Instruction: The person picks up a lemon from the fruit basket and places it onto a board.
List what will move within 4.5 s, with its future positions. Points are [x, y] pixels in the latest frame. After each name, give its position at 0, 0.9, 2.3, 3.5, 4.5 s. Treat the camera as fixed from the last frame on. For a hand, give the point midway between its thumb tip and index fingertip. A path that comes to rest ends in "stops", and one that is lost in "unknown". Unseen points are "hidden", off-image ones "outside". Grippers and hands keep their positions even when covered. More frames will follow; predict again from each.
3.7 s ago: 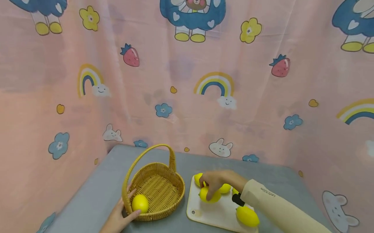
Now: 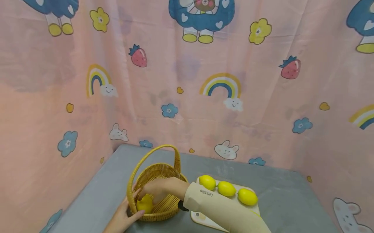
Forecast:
yellow lemon: [144, 204] [150, 205] [180, 197] [206, 206] [206, 207]
right hand: [152, 202] [153, 205] [181, 198] [207, 205] [206, 201]

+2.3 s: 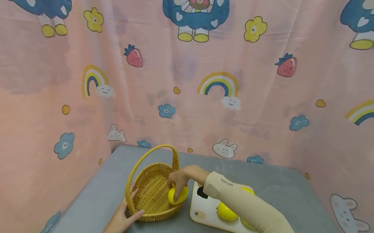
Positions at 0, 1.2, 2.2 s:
yellow lemon: [178, 195] [203, 204] [203, 204]
right hand: [178, 197] [204, 202] [203, 199]

